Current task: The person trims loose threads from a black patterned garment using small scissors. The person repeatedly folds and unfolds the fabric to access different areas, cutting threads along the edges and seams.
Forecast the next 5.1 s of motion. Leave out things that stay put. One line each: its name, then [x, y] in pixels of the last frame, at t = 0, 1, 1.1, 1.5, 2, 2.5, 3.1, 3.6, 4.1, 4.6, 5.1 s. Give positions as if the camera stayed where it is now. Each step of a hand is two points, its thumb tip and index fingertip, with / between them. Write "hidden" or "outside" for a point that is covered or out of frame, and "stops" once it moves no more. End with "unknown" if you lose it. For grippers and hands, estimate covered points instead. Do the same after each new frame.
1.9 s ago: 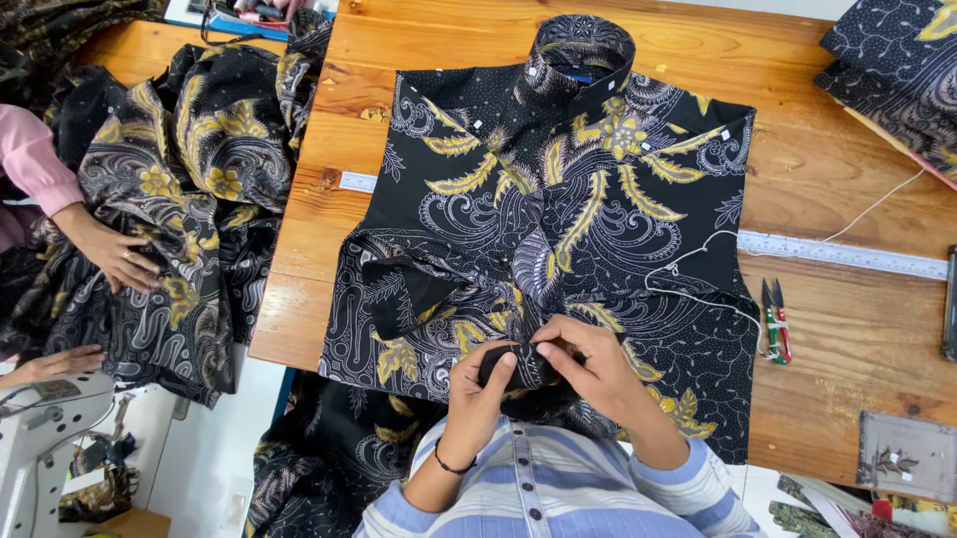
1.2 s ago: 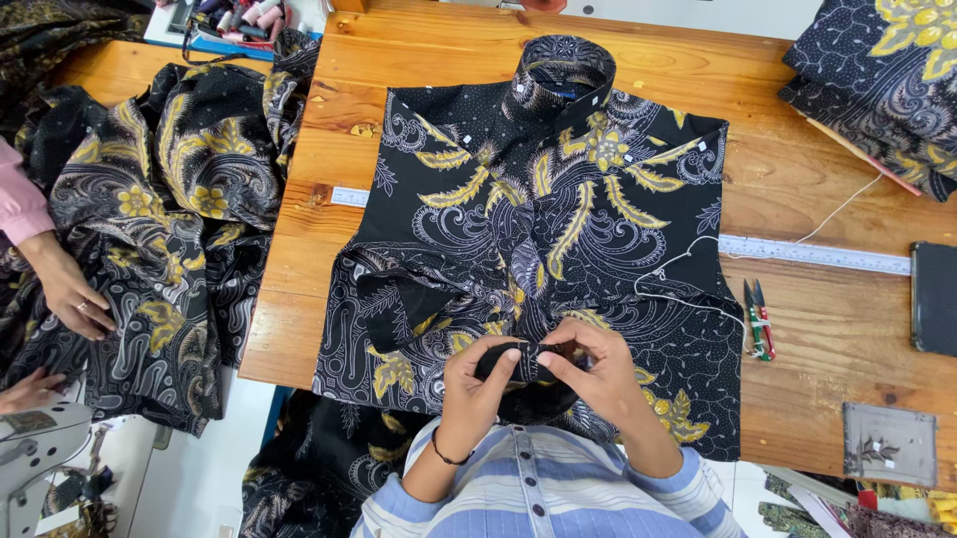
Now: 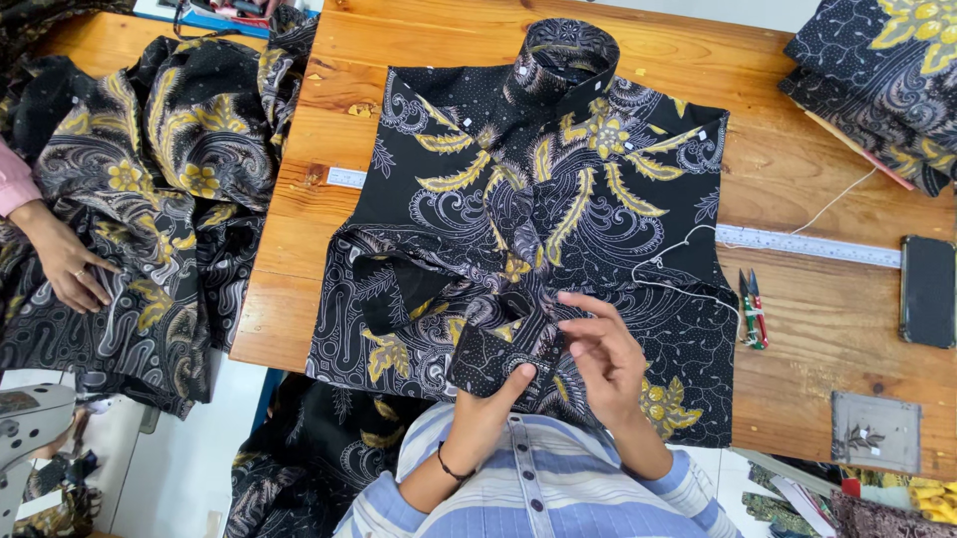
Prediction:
red and green thread snips: [752, 311] [752, 311] [752, 311] [752, 305] [704, 325] [616, 360] [615, 363] [613, 360] [612, 373] [605, 373] [626, 360]
left hand: [528, 370]/[525, 347] [537, 373]/[536, 356] [537, 372]/[534, 352] [543, 371]/[539, 353] [547, 373]/[544, 357] [547, 377]/[545, 363] stops
right hand: [579, 345]/[569, 329] [593, 353]/[593, 340] [683, 298]/[685, 289] [738, 308]/[754, 307] [714, 332]/[697, 316] [589, 372]/[599, 354] [589, 377]/[602, 360] [587, 378]/[588, 362] [595, 391]/[608, 372] [585, 385]/[609, 375] [602, 373]/[618, 355]

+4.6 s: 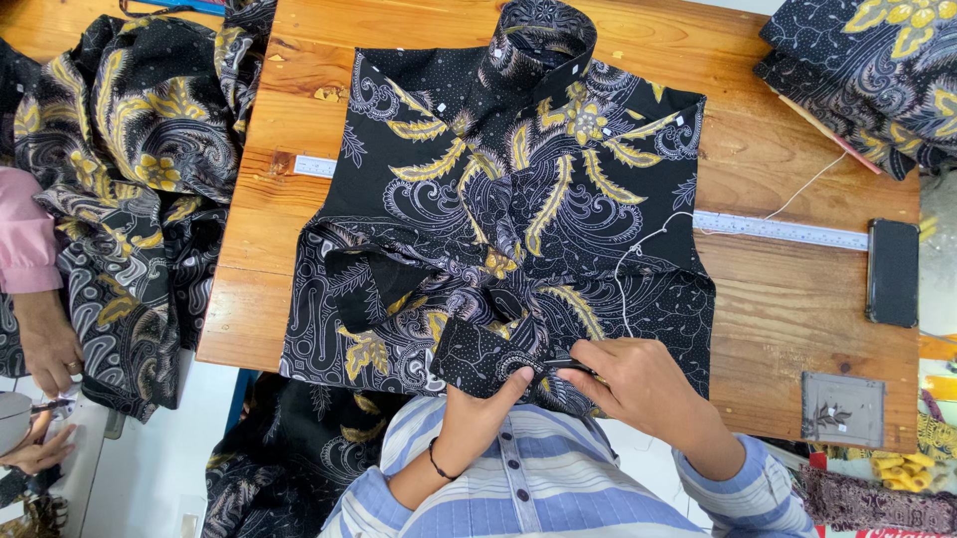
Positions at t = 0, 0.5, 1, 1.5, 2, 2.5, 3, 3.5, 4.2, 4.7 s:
red and green thread snips: [580, 366] [601, 353] [578, 414] [570, 414] [570, 413] [591, 398] [579, 372] [574, 374] [574, 374] [586, 374]
left hand: [526, 374]/[521, 355] [528, 375]/[525, 356] [524, 370]/[521, 353] [518, 367]/[518, 354] [518, 366]/[517, 354] [518, 367]/[515, 350] [523, 361]/[526, 348] [515, 350]/[531, 342] [520, 354]/[528, 340] [532, 366]/[530, 340]
right hand: [560, 378]/[584, 366] [577, 365]/[592, 347] [563, 386]/[546, 391] [552, 375]/[529, 379] [552, 373]/[529, 377] [560, 364]/[556, 376] [543, 360]/[545, 361] [547, 352]/[549, 349] [551, 347]/[552, 344] [557, 346]/[559, 348]

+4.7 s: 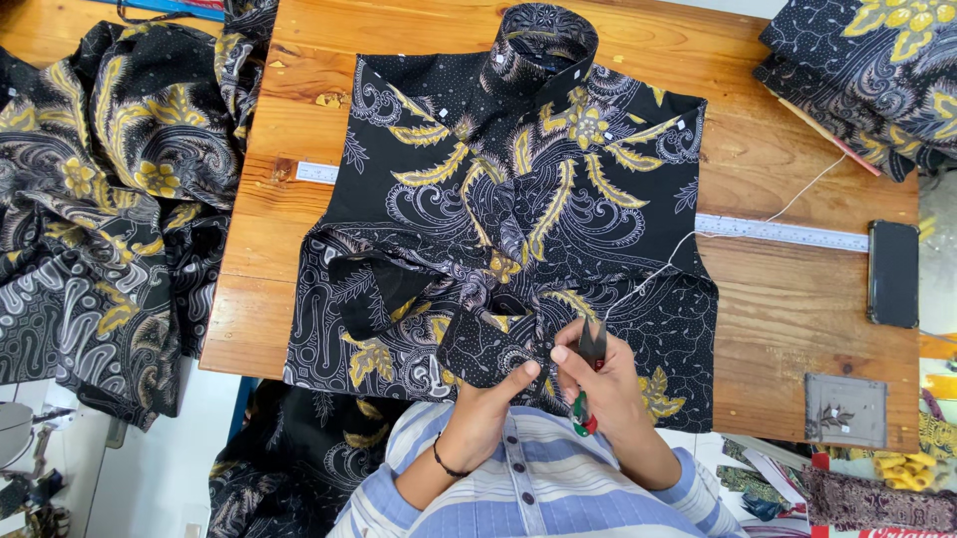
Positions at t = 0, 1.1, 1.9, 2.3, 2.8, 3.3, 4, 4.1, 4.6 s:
red and green thread snips: [588, 377] [578, 411] [578, 411] [579, 411] [576, 411] [575, 411] [599, 377] [602, 379] [595, 382]
left hand: [533, 369]/[531, 344] [529, 365]/[530, 358] [528, 365]/[533, 363] [525, 364]/[527, 357] [524, 365]/[524, 354] [523, 367]/[522, 357] [534, 370]/[534, 350] stops
right hand: [558, 349]/[560, 351] [550, 375]/[540, 388] [548, 374]/[540, 389] [549, 374]/[539, 388] [546, 372]/[536, 386] [547, 377]/[539, 391] [575, 380]/[577, 343] [569, 367]/[564, 352] [554, 361]/[551, 350]

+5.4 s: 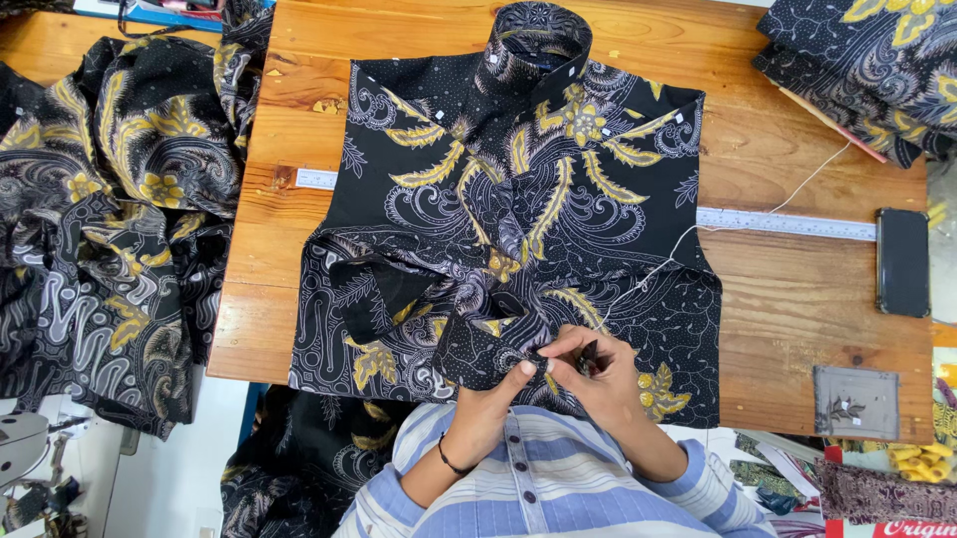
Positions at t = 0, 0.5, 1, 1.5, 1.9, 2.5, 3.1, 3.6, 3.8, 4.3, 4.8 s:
red and green thread snips: [592, 363] [580, 358] [569, 357] [568, 358] [568, 358] [569, 358] [567, 358] [582, 361] [590, 376] [587, 382] [597, 387]
left hand: [528, 365]/[531, 346] [518, 365]/[519, 350] [524, 372]/[522, 354] [526, 373]/[524, 358] [527, 377]/[526, 358] [529, 378]/[526, 360] [530, 380]/[528, 366] [532, 383]/[531, 363] [533, 384]/[529, 364] [538, 388]/[533, 375] [539, 389]/[533, 375]
right hand: [544, 366]/[544, 358] [565, 368]/[559, 342] [554, 368]/[547, 342] [557, 369]/[547, 347] [560, 371]/[549, 346] [560, 369]/[548, 347] [562, 374]/[550, 351] [573, 379]/[555, 359] [561, 376]/[553, 364] [563, 397]/[555, 370] [568, 401]/[554, 373]

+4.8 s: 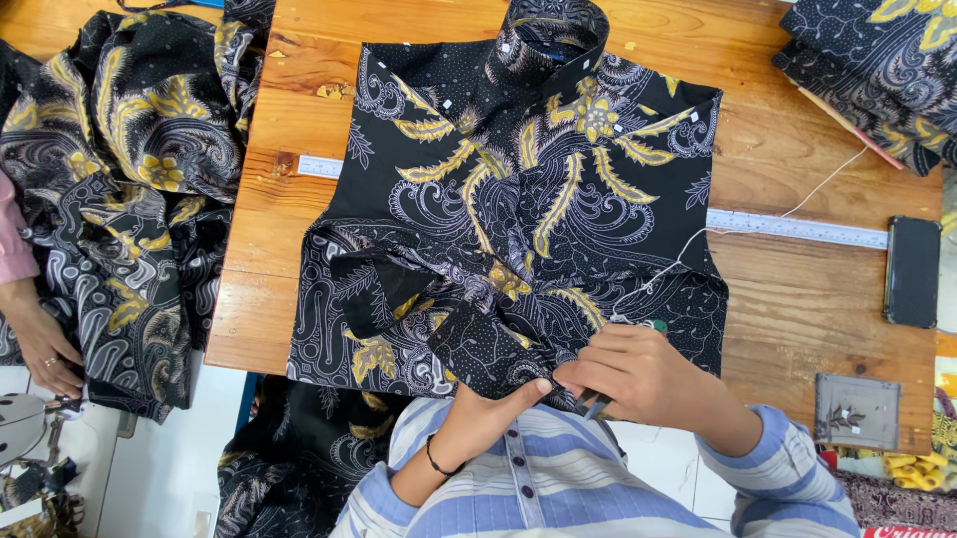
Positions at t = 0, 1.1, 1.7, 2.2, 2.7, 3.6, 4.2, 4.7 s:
red and green thread snips: [606, 389] [603, 385] [645, 369] [623, 395] [612, 392] [623, 367] [590, 385] [639, 363]
left hand: [545, 387]/[539, 373] [544, 388]/[539, 368] [542, 387]/[543, 364] [540, 386]/[542, 362] [542, 385]/[542, 360] [539, 379]/[535, 354] [538, 378]/[535, 368] [532, 377]/[530, 353]
right hand: [576, 401]/[562, 373] [573, 401]/[562, 375] [610, 360]/[611, 365] [588, 378]/[571, 367] [558, 396]/[565, 371] [580, 357]/[581, 358] [557, 395]/[555, 371] [602, 352]/[601, 355]

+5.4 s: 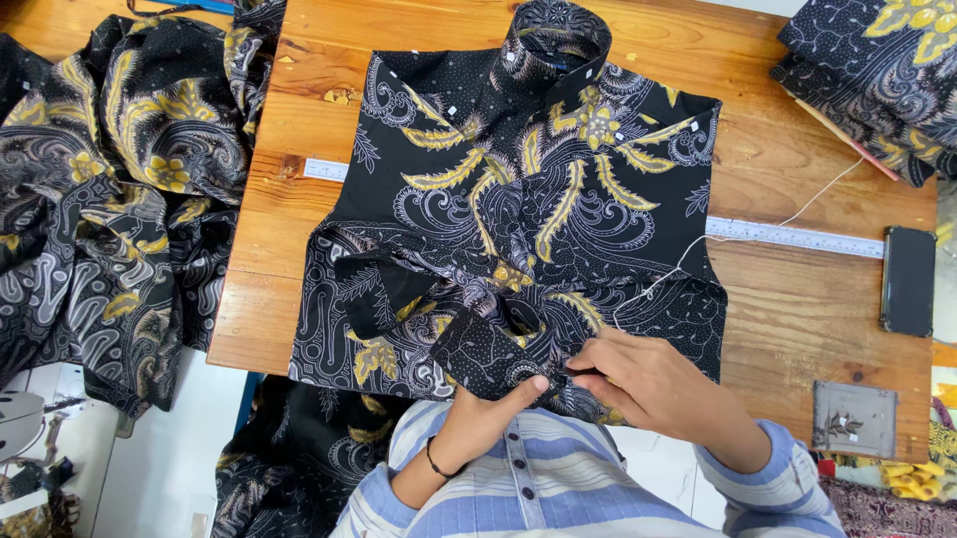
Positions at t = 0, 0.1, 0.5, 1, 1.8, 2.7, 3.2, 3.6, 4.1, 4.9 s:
red and green thread snips: [592, 372] [589, 373] [590, 375] [586, 376] [577, 372] [575, 354] [574, 352] [571, 353] [571, 347] [565, 343]
left hand: [540, 384]/[536, 362] [540, 385]/[539, 364] [539, 386]/[539, 364] [541, 388]/[537, 361] [449, 390]/[537, 389] [524, 344]/[513, 323] [522, 355]/[519, 345] [525, 356]/[518, 346] [520, 361]/[516, 347] [525, 362]/[512, 352]
right hand: [579, 388]/[578, 367] [577, 389]/[577, 368] [571, 391]/[573, 368] [569, 390]/[572, 373] [555, 375]/[546, 363] [544, 360]/[544, 357] [541, 354]/[544, 354] [537, 353]/[541, 354] stops

